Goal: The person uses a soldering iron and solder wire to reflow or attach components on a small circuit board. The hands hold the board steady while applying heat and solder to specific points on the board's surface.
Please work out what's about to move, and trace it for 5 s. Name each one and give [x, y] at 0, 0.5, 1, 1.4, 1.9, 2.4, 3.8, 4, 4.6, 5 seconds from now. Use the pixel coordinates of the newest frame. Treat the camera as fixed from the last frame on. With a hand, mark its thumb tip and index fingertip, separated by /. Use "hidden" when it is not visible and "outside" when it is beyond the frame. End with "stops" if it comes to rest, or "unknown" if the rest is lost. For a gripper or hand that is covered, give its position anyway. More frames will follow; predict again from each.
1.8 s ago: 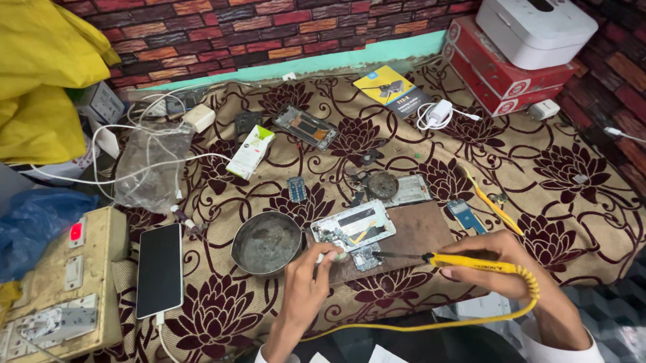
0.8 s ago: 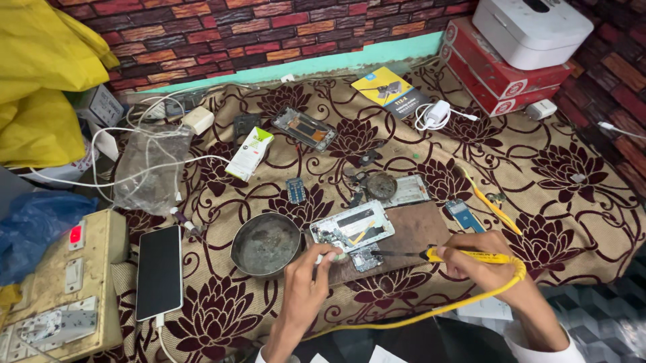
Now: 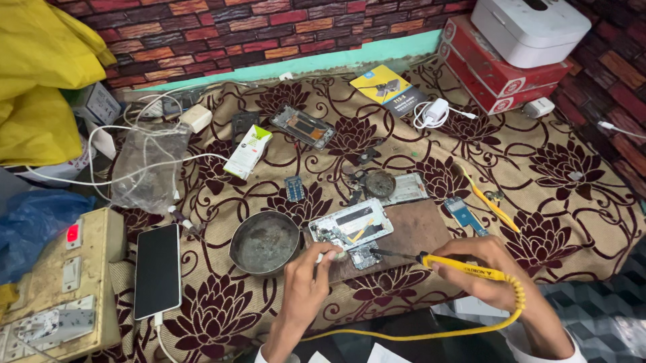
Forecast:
right hand: [445, 272]/[434, 265] [440, 256]/[446, 269] [453, 261]/[447, 262] [454, 266]/[445, 262] [448, 254]/[448, 264] [450, 262]/[445, 261] [452, 252]/[450, 265] [452, 251]/[451, 265] [448, 264]/[444, 264] [446, 268]/[439, 267]

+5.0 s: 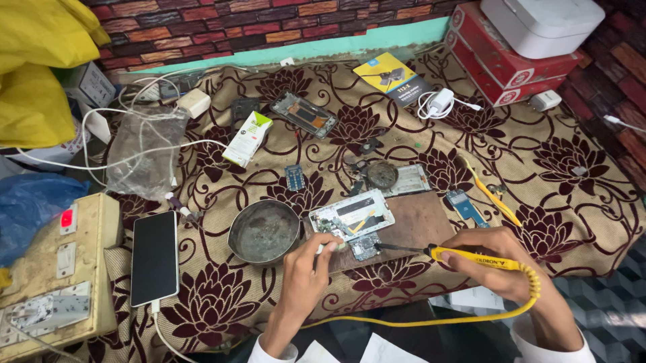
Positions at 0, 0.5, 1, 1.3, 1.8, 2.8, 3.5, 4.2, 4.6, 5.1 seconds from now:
right hand: [450, 261]/[443, 260] [453, 246]/[447, 251] [454, 250]/[452, 254] [457, 252]/[452, 256] [456, 253]/[451, 257] [456, 251]/[450, 257] [455, 258]/[447, 260] [450, 262]/[443, 258] stops

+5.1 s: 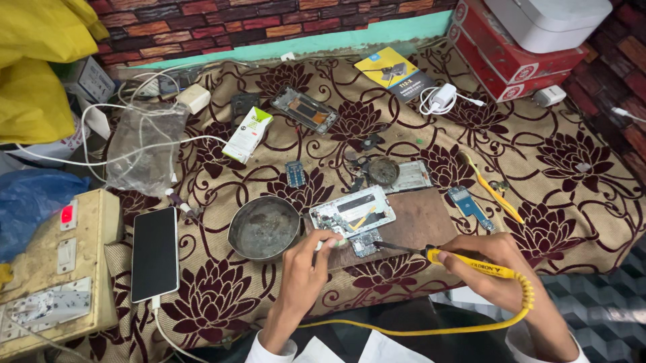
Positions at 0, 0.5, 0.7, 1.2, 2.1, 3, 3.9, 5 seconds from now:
yellow soldering iron: [447, 258] [451, 253] [451, 253] [452, 248] [455, 243] [444, 239] [446, 233] [448, 234]
right hand: [446, 258]/[438, 253] [451, 249]/[448, 258] [450, 249]/[448, 258] [454, 252]/[445, 252] [453, 242]/[448, 249] [435, 236]/[443, 245] [448, 229]/[453, 243] [450, 232]/[455, 244]

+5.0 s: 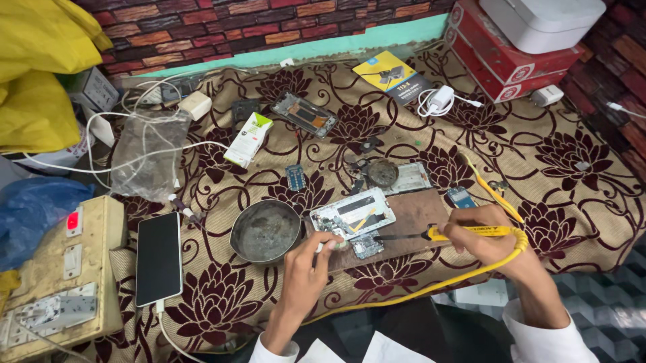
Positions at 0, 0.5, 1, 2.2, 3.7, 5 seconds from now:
yellow soldering iron: [447, 233] [447, 237] [444, 236] [444, 238] [431, 247] [431, 246]
right hand: [449, 231]/[454, 243] [447, 247]/[438, 244] [442, 232]/[446, 242] [443, 242]/[437, 243] [425, 247]/[424, 246] [422, 248]/[425, 249]

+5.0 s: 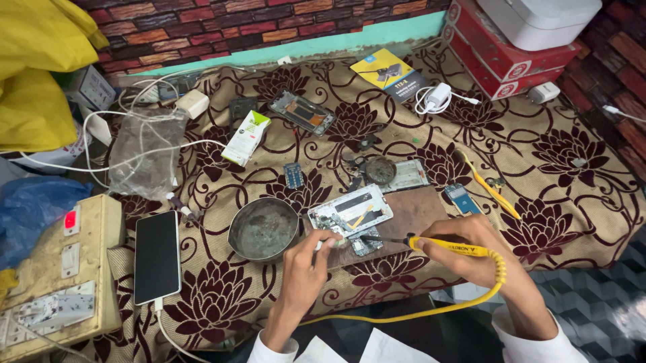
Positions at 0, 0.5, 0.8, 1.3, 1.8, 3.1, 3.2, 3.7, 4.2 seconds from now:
yellow soldering iron: [429, 244] [432, 240] [446, 237] stops
right hand: [420, 246]/[422, 246] [427, 240]/[426, 244] [441, 238]/[440, 239] [446, 233]/[445, 245] [440, 244]/[437, 246] [443, 236]/[443, 246] [446, 232]/[445, 243] [440, 249]/[436, 249] [441, 236]/[441, 232]

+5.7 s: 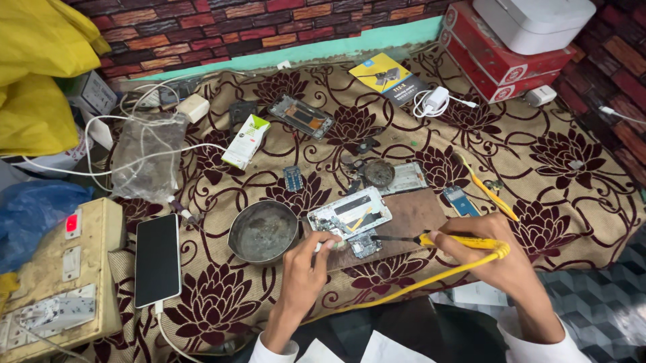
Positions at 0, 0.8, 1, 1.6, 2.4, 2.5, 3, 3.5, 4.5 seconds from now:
right hand: [438, 242]/[441, 240] [436, 239]/[437, 241] [435, 239]/[439, 245] [432, 247]/[435, 246] [437, 255]/[434, 240] [436, 255]/[431, 244] [435, 255]/[429, 244] [432, 249]/[436, 250] [433, 246]/[440, 252]

